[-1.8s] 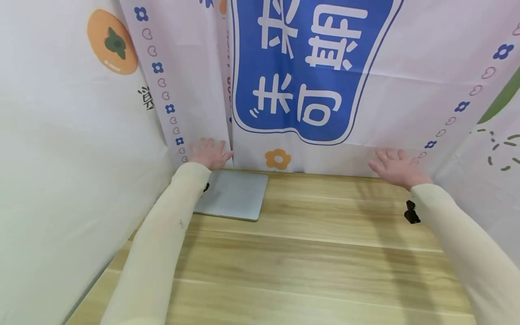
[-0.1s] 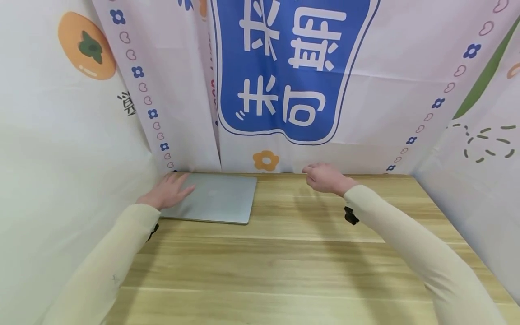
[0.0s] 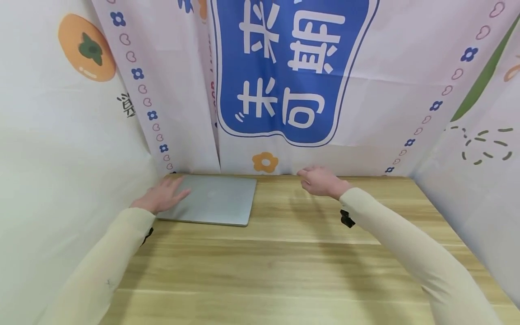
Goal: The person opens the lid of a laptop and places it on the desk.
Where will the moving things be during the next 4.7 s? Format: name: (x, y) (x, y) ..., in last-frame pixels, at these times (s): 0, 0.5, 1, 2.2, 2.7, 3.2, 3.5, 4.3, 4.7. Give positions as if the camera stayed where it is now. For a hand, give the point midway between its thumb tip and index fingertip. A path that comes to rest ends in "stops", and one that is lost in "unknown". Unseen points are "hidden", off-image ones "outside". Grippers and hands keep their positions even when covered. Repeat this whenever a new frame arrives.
silver laptop: (210, 199) (210, 199) (210, 199) (210, 199) (211, 198) (212, 197) (213, 197) (220, 197) (224, 199)
left hand: (180, 183) (171, 195) (166, 195) (164, 202) (167, 198) (167, 203) (167, 203) (175, 206) (179, 207)
right hand: (292, 177) (273, 191) (252, 203) (229, 219) (232, 218) (233, 218) (236, 219) (245, 218) (249, 219)

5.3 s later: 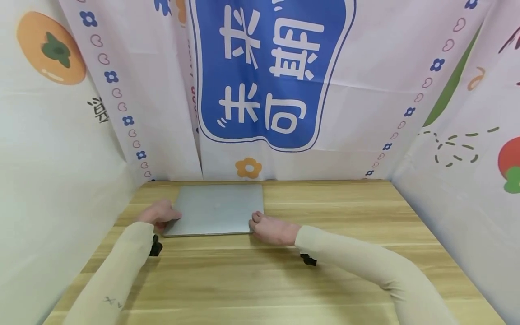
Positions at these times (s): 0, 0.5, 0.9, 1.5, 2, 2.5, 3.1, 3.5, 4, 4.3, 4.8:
silver laptop: (217, 209) (222, 210) (229, 214) (239, 216) (250, 217) (259, 220) (269, 223) (274, 226) (277, 228) stops
left hand: (170, 218) (175, 221) (183, 224) (193, 224) (204, 225) (212, 226) (222, 224) (229, 227) stops
right hand: (244, 227) (253, 230) (262, 234) (272, 238) (282, 242) (290, 246) (300, 247) (307, 249) (312, 251) stops

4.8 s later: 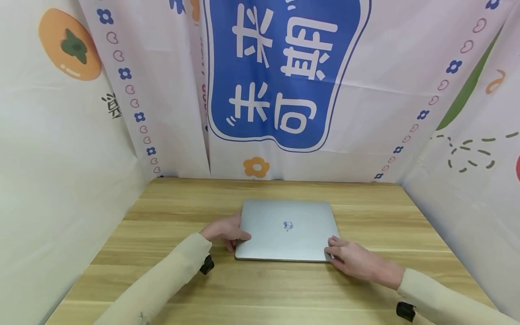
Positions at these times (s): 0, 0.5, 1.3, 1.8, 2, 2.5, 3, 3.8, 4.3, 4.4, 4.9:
left hand: (238, 224) (238, 223) (235, 236) (236, 243) (235, 242) unknown
right hand: (320, 255) (313, 252) (301, 253) (290, 252) (288, 251) (284, 251) (284, 251) (280, 253) stops

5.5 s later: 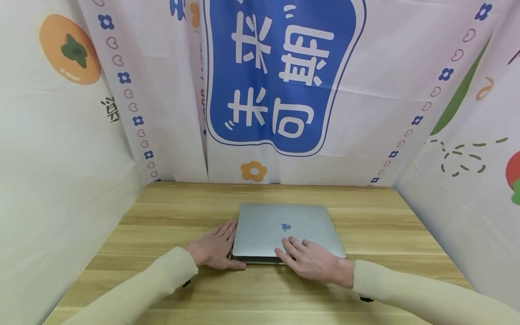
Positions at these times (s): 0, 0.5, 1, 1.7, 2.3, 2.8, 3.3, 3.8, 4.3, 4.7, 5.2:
right hand: (278, 255) (282, 250) (282, 249) (286, 242) (291, 236) (293, 232) (293, 231) (291, 228) (292, 222) (288, 220) (289, 219)

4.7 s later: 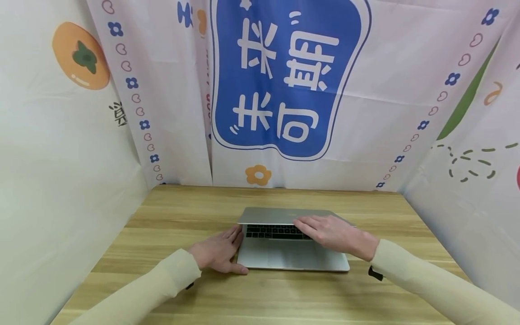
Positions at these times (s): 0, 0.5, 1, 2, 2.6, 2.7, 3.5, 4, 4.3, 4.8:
right hand: (293, 224) (294, 223) (296, 217) (294, 207) stops

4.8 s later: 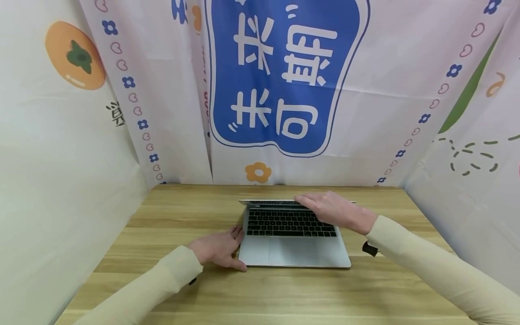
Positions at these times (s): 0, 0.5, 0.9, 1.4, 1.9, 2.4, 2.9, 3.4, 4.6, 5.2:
silver laptop: (292, 229) (293, 226) (293, 224) (293, 223) (294, 221) (293, 219) (293, 218) (293, 216) stops
right hand: (295, 201) (295, 195) (293, 191) (290, 186) (291, 180) (290, 176) (289, 173) (291, 168) (299, 165) (303, 162)

